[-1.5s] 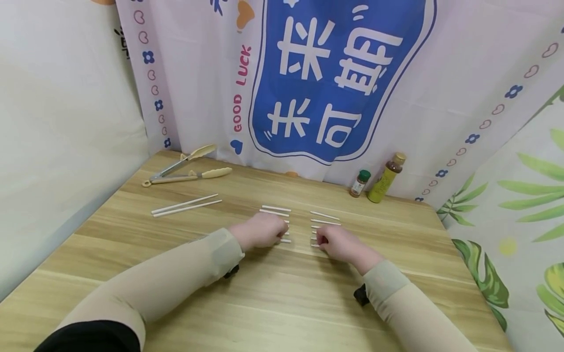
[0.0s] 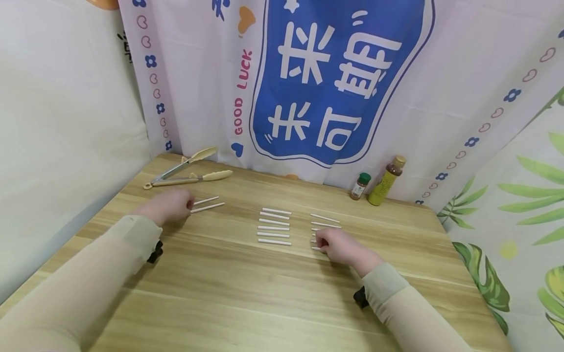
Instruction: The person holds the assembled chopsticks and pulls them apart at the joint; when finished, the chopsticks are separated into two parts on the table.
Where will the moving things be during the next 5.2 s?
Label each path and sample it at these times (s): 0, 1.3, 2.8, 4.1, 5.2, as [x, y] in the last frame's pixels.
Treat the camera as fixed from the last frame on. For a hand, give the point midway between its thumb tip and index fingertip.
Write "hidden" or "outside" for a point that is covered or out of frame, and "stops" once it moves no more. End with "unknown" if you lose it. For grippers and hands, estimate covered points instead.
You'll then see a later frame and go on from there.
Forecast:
white chopstick handle half: hidden [279, 232] [276, 216] [285, 206] [278, 206]
white chopstick tip half: [209, 206] [298, 232] [324, 223] [317, 210] [318, 211]
left hand: [182, 210] [283, 235] [268, 219] [276, 205] [220, 178]
right hand: [313, 248] [288, 235] [311, 224] [313, 211] [313, 213]

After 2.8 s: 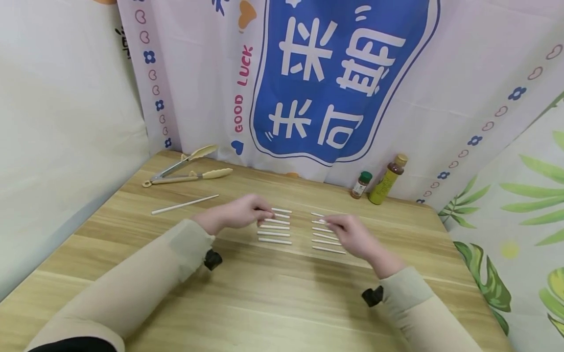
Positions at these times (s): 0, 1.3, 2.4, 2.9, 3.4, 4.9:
white chopstick handle half: [277, 215] [285, 205] [279, 205] stops
white chopstick tip half: [326, 223] [319, 210] stops
white chopstick handle half: [168, 208] [168, 208] hidden [173, 207] [214, 200] [279, 233]
white chopstick tip half: [202, 199] [202, 199] [202, 199] [202, 200] [242, 192] [297, 234]
left hand: [269, 218] [276, 204] [219, 176] [178, 205] [215, 198] [283, 237]
right hand: [312, 223] [314, 210] [314, 212] [315, 212] [315, 212] [285, 236]

